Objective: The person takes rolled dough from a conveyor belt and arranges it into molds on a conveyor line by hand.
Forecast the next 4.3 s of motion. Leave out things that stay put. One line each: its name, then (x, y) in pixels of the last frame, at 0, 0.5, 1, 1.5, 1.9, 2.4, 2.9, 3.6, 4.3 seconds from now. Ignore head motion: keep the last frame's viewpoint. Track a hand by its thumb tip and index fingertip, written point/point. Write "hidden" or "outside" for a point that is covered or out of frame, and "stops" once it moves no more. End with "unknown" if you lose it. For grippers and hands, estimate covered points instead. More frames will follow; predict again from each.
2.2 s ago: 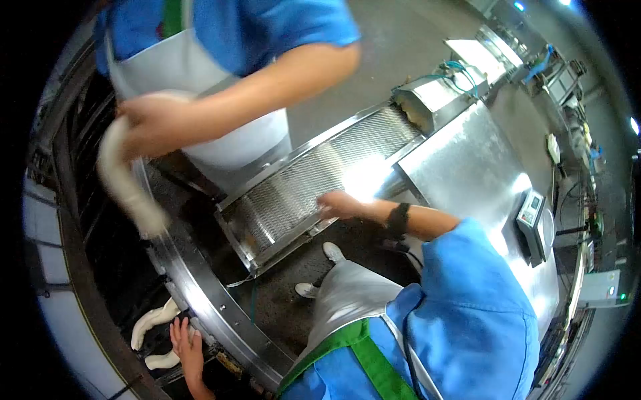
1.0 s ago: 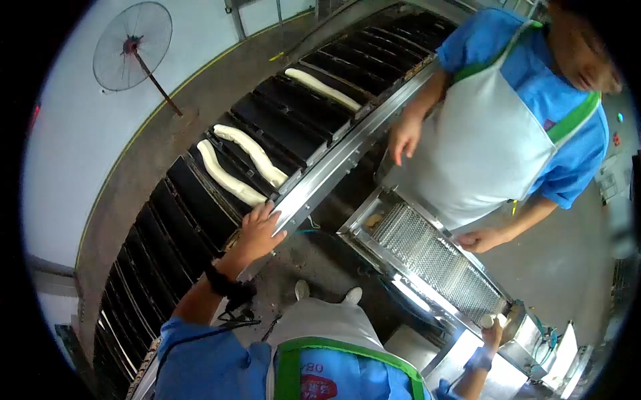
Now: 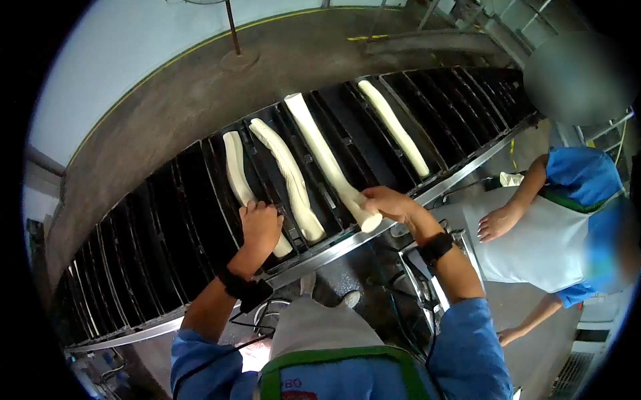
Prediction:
rolled dough log: (325, 160) (331, 155) (397, 176) (397, 176) (397, 176) (397, 176) (421, 154) (461, 203) (461, 203)
rolled dough log: hidden hidden hidden hidden hidden hidden hidden (508, 368) (508, 351)
black slotted mold tray: (322, 165) (339, 164) (360, 154) (366, 138) (380, 134) (369, 164) (381, 171) stops
left hand: (280, 218)/(272, 215) (284, 220)/(280, 217) (282, 203)/(281, 205) (290, 190)/(288, 182) (315, 191)/(305, 191) (303, 220)/(298, 216) (410, 209)/(405, 193) (411, 212)/(398, 211) (466, 242)/(460, 235)
right hand: (366, 201)/(361, 197) (347, 196)/(350, 190) (433, 266)/(436, 252) (451, 358)/(452, 357) (477, 362)/(475, 356) (485, 333)/(482, 329) (493, 324)/(486, 324) (483, 353)/(478, 352) (506, 345)/(499, 346)

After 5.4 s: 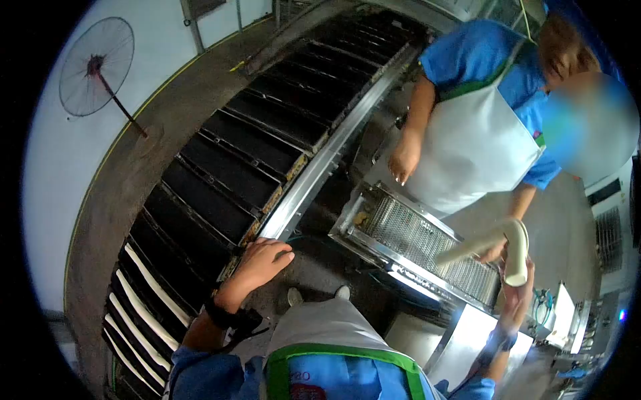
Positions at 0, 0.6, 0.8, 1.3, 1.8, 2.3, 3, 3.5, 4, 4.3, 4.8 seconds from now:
rolled dough log: (506, 235) (260, 126) (255, 130) (251, 141) stops
rolled dough log: hidden hidden hidden hidden hidden hidden hidden (494, 263) (501, 265) (501, 228) (256, 136)
black slotted mold tray: hidden (280, 93) (280, 93) (295, 88) (299, 99) (300, 97) (300, 96) (301, 95) (302, 102) (292, 107) (270, 118)
left hand: (291, 257)/(287, 249) (249, 250)/(246, 246) (250, 235)/(246, 226) (281, 158)/(269, 159) (264, 170)/(256, 176) (272, 164)/(255, 160) unknown
right hand: (527, 256)/(517, 247) (288, 133)/(285, 135) (283, 148)/(282, 144) (325, 154)/(324, 143) (431, 207)/(432, 204) (467, 258)/(468, 260) (484, 264)/(487, 269) (491, 257)/(495, 258) (507, 268)/(502, 265) (524, 243)/(517, 235) (298, 143)/(289, 138)

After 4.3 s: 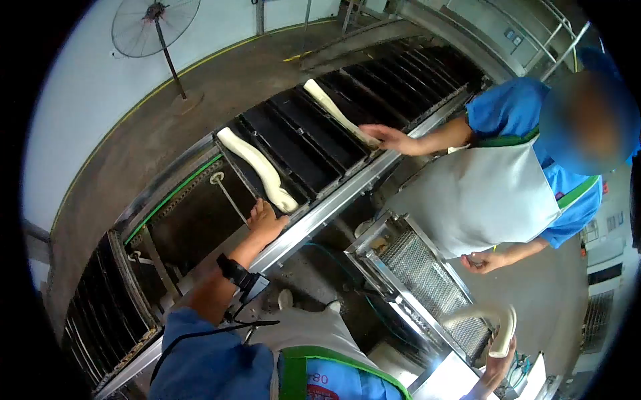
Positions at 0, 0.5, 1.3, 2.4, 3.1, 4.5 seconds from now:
rolled dough log: (496, 316) (268, 155) (173, 235) stops
black slotted mold tray: (311, 135) (296, 142) (287, 158) (203, 210) stops
left hand: (286, 220)/(263, 202) (265, 237)/(244, 219) (291, 228)/(284, 206) (380, 232)/(373, 215) (332, 257)/(313, 235) (308, 223)/(304, 189)
right hand: (516, 335)/(510, 325) (304, 176)/(297, 167) (386, 228)/(387, 218) (485, 326)/(485, 330) (492, 306)/(490, 309) (485, 327)/(490, 324)

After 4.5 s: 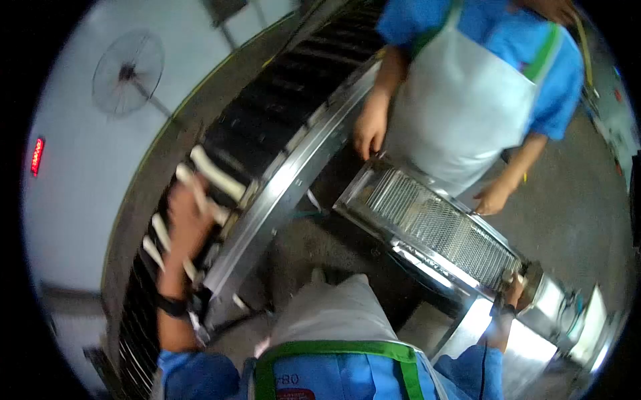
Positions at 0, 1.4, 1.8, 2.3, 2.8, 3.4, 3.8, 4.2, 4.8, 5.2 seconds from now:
rolled dough log: (511, 277) (169, 223) (172, 216) (190, 221) (199, 227) (168, 226) stops
rolled dough log: hidden hidden hidden hidden (492, 281) (492, 281) (492, 281) (470, 249) (438, 239) (379, 220)
left hand: (211, 208)/(202, 180) (170, 283)/(167, 272) (147, 246)/(147, 236) (153, 207)/(155, 205) (166, 204)/(168, 203) (194, 262)/(198, 260) (222, 238)/(227, 233) (268, 244)/(269, 232) (267, 249)/(268, 240) (240, 243)/(244, 233)
right hand: (499, 274)/(506, 269) (182, 243)/(186, 235) (194, 244)/(189, 236) (235, 232)/(238, 221) (266, 235)/(272, 224) (351, 257)/(357, 248) (458, 278)/(466, 276) (497, 277)/(505, 261) (471, 276)/(476, 262) (406, 229)/(405, 218)

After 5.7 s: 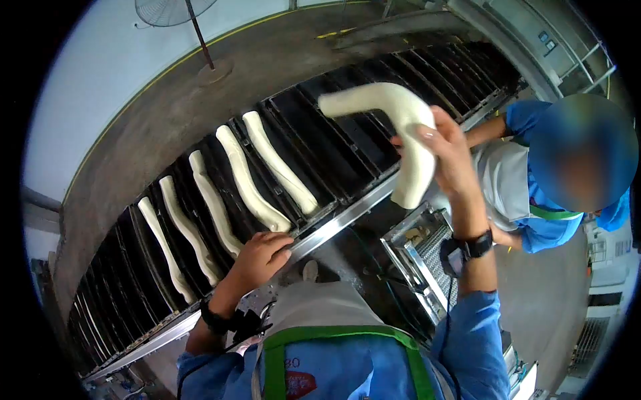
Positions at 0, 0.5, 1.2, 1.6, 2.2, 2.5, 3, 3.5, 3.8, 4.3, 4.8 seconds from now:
rolled dough log: (406, 113) (333, 138) (326, 136) (315, 155) (326, 144) (387, 104) (419, 106) (395, 123) (389, 123) (410, 115) (402, 115)
rolled dough log: hidden hidden hidden hidden (522, 266) (522, 266) (522, 266) (522, 266) (522, 266) (504, 223) (498, 205)
left hand: (288, 253)/(289, 241) (322, 189)/(327, 176) (335, 171)/(334, 162) (310, 142)/(310, 138) (321, 120)/(317, 116) (380, 66)/(378, 69) (412, 92)/(407, 91) (392, 93)/(384, 93) (385, 99)/(380, 93) (415, 130)/(408, 132) (415, 139)/(408, 140)
right hand: (420, 126)/(412, 116) (438, 200)/(433, 197) (470, 257)/(464, 257) (465, 243)/(460, 243) (449, 208)/(442, 209) (468, 196)/(460, 196) (486, 202)/(482, 204) (478, 192)/(475, 194) (478, 181)/(474, 183) (498, 223)/(498, 224) (511, 221)/(511, 217)

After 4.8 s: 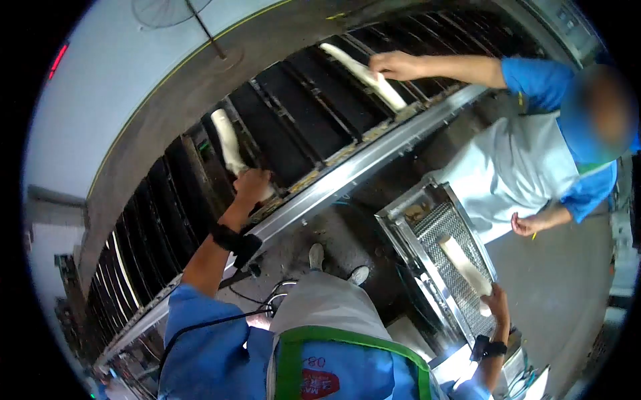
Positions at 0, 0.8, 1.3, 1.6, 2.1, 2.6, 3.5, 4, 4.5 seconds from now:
rolled dough log: (232, 152) (225, 149) (241, 142) stops
rolled dough log: (466, 268) (271, 122) stops
rolled dough log: (500, 338) (500, 338) (500, 338) (482, 314) (480, 296) (330, 51) (304, 102) stops
rolled dough log: hidden hidden hidden hidden hidden hidden (502, 319) (493, 293) (515, 191)
black slotted mold tray: (301, 115) (292, 108) (308, 106) (324, 93) (313, 99) (298, 100) (315, 93) (318, 109) (313, 97)
left hand: (268, 179)/(262, 182) (273, 186)/(269, 185) (270, 179)/(271, 165) (258, 183)/(261, 179) (247, 212)/(256, 200) (255, 201)/(257, 193) (246, 193)/(251, 180) (291, 185)/(296, 174) (291, 168)/(285, 168)
right hand: (482, 299)/(488, 288) (286, 119)/(297, 108) (409, 246)/(405, 243) (469, 311)/(480, 308) (485, 316)/(491, 305) (348, 60)/(353, 59) (486, 307)/(494, 302) (504, 318)/(512, 310) (522, 191)/(516, 186)

